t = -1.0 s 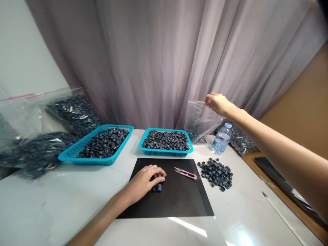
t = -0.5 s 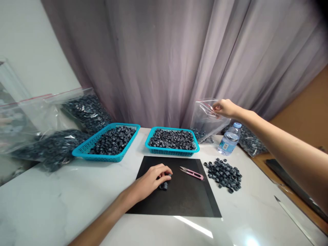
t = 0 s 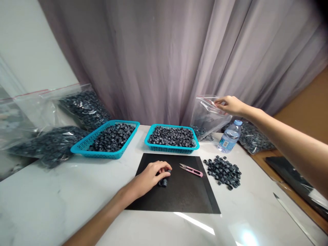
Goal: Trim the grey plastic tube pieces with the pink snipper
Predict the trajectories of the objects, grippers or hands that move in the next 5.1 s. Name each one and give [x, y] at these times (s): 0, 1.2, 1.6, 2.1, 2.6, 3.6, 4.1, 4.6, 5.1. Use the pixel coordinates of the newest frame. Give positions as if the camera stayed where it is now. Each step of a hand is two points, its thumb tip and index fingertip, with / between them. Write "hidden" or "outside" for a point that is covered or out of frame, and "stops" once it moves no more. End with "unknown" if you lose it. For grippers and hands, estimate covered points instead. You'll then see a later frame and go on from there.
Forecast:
clear zip bag with a few grey pieces: [209, 118] [216, 119] stops
grey plastic tube piece: hidden [178, 171] [179, 171] [182, 167] [182, 169] [184, 169] [182, 172] stops
left hand: [170, 173]/[172, 172] [179, 175]/[181, 169] [180, 175]/[180, 171] [179, 171]/[180, 168] [180, 172]/[180, 168] [182, 172]/[184, 167] [184, 178]/[184, 171] [184, 179]/[184, 171] [183, 175]/[181, 169]
right hand: [216, 106]/[213, 106] [182, 174]/[179, 171] [182, 174]/[177, 170] [187, 172]/[184, 167] [185, 175]/[183, 169] [187, 173]/[186, 173] [186, 175]/[187, 177] [188, 173]/[186, 178] [186, 176]/[185, 173]

